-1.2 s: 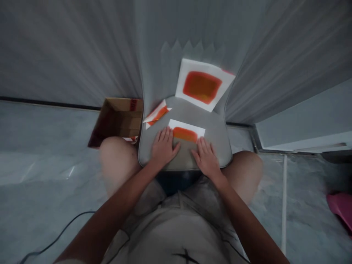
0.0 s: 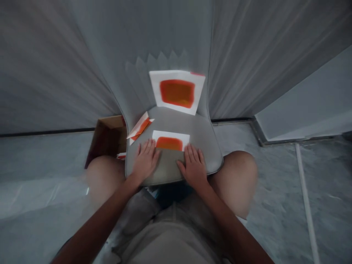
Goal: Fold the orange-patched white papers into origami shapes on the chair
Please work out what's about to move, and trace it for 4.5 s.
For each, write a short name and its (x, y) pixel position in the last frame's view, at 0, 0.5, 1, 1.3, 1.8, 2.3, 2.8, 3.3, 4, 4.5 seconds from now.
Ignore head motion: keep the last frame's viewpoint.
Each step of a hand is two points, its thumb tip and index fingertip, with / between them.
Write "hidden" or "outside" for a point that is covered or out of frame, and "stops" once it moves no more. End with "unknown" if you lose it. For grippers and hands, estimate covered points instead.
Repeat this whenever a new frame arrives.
white paper sheet with orange patch: (171, 142) (170, 142) (170, 143) (169, 142) (169, 142) (170, 141) (170, 142) (170, 146) (180, 147) (169, 152)
left hand: (159, 151)/(156, 140) (160, 152)/(156, 140) (160, 154)/(156, 140) (161, 153)/(156, 140) (173, 165)/(175, 151) (166, 158)/(166, 146) (157, 157)/(156, 145) (156, 159)/(158, 150) (177, 155)/(171, 141) (150, 153)/(150, 144)
right hand: (178, 160)/(185, 146) (173, 159)/(183, 144) (164, 160)/(166, 148) (183, 162)/(185, 150) (182, 162)/(184, 149) (181, 161)/(184, 149) (182, 159)/(184, 148) (175, 139)/(176, 137) unknown

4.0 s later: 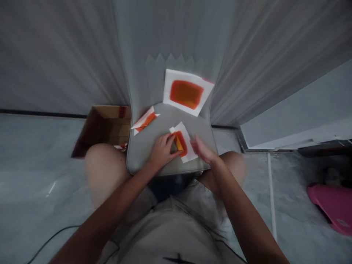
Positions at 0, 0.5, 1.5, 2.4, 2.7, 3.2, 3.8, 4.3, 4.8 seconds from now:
white paper sheet with orange patch: (183, 142) (173, 146) (172, 147) (169, 146) stops
left hand: (180, 150)/(175, 136) (157, 144)/(157, 136) (177, 153)/(174, 138) (170, 149)/(172, 137) (172, 149)/(175, 139) (173, 149)/(173, 138) (178, 138)/(178, 130) (179, 140)/(179, 130) (179, 141)/(178, 130)

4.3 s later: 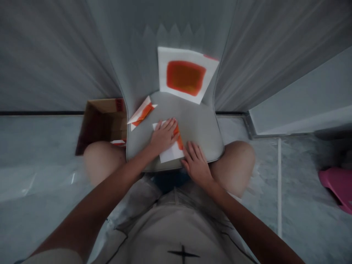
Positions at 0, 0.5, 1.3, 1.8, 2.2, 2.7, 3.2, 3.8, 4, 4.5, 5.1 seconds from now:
left hand: (179, 133)/(178, 121) (179, 133)/(178, 120) (172, 141)/(174, 135) (170, 137)/(171, 128) (169, 134)/(169, 128) (169, 133)/(169, 127) (168, 134)/(168, 123) stops
right hand: (182, 159)/(182, 145) (183, 166)/(183, 152) (174, 125)/(174, 125) (174, 126)/(170, 124) (174, 124)/(173, 124) (174, 126)/(168, 125) (172, 130)/(167, 129) (173, 131)/(167, 130) stops

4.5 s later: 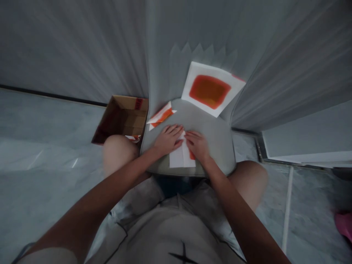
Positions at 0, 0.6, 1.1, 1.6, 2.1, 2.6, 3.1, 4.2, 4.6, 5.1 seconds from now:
white paper sheet with orange patch: (182, 149) (182, 149) (182, 149) (182, 148) (183, 149) (188, 154) (190, 147) (192, 147) stops
left hand: (183, 140)/(184, 130) (182, 140)/(184, 130) (182, 140)/(184, 130) (182, 140)/(185, 130) (182, 140)/(184, 130) (189, 134)/(188, 134) (190, 131)/(189, 134) (192, 134)/(188, 136) (193, 136)/(190, 139) (195, 133)/(189, 136)
right hand: (187, 139)/(182, 137) (187, 140)/(182, 136) (192, 137)/(191, 133) (192, 131)/(191, 134) (185, 135)/(190, 136) (190, 138)/(197, 139) (192, 132)/(195, 136) (194, 133)/(196, 139) (195, 136)/(197, 141) (197, 132)/(200, 138)

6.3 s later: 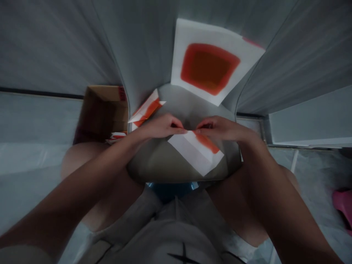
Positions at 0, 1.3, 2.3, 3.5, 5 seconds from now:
white paper sheet with orange patch: (196, 150) (202, 124) (181, 129) (179, 123) (178, 125)
left hand: (188, 133)/(182, 135) (188, 131)/(186, 128) (168, 139)/(165, 134) (169, 141)/(164, 133) (177, 158)/(176, 141)
right hand: (195, 132)/(196, 135) (199, 146)/(194, 136) (179, 150)/(172, 146) (180, 136)/(180, 136) (178, 134)/(180, 133)

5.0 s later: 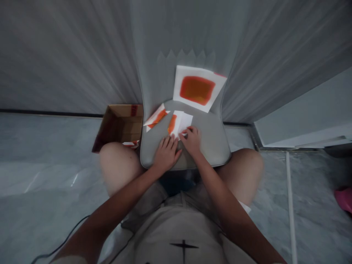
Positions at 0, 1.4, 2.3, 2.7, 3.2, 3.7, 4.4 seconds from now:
left hand: (180, 150)/(179, 138) (181, 150)/(180, 138) (175, 147)/(176, 135) (171, 147)/(177, 140) stops
right hand: (180, 133)/(182, 133) (187, 141)/(187, 134) (184, 143)/(187, 134) (182, 145)/(181, 138) (178, 145)/(176, 137) stops

